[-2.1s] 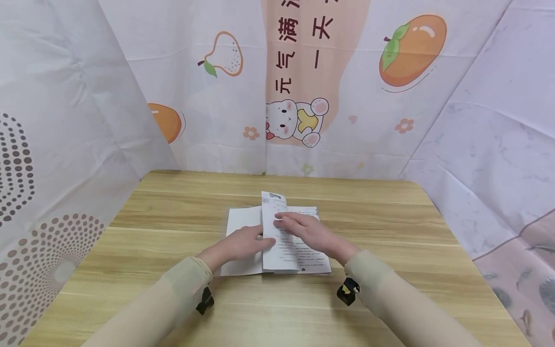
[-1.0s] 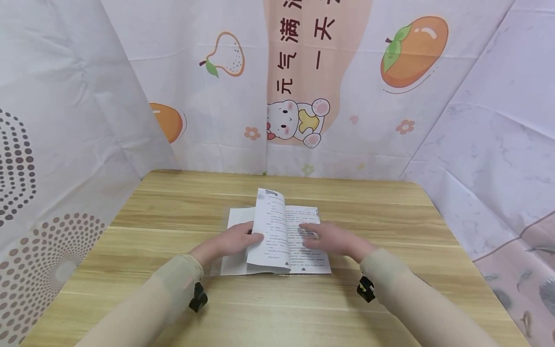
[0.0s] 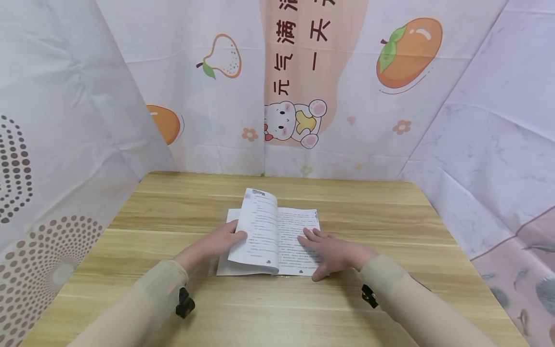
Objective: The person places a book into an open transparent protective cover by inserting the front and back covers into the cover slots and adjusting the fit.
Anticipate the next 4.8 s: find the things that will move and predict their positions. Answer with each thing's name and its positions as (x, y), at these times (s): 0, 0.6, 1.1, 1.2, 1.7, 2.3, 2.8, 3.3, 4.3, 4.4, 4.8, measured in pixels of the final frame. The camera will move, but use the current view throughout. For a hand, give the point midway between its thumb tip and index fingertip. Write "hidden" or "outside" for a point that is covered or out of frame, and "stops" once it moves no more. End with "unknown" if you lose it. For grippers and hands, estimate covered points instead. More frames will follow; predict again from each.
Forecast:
left hand: (252, 230) (236, 228) (253, 236) (264, 241) (289, 256) (283, 250) (276, 238) (265, 236) (283, 255) (288, 257) (300, 259)

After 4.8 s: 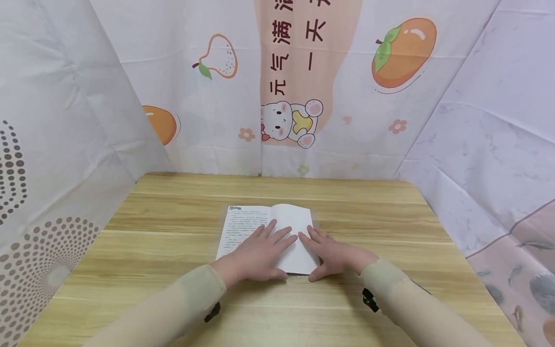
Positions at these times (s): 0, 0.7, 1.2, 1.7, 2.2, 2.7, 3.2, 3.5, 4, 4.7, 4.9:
white paperback book: (269, 238) (268, 237) (265, 236) (265, 236) (262, 235) (262, 233) (258, 232) (256, 231) (251, 232) stops
left hand: (297, 258) (292, 264) (296, 264) (301, 264) (295, 258) (293, 252) (288, 252) (284, 252) (279, 253) stops

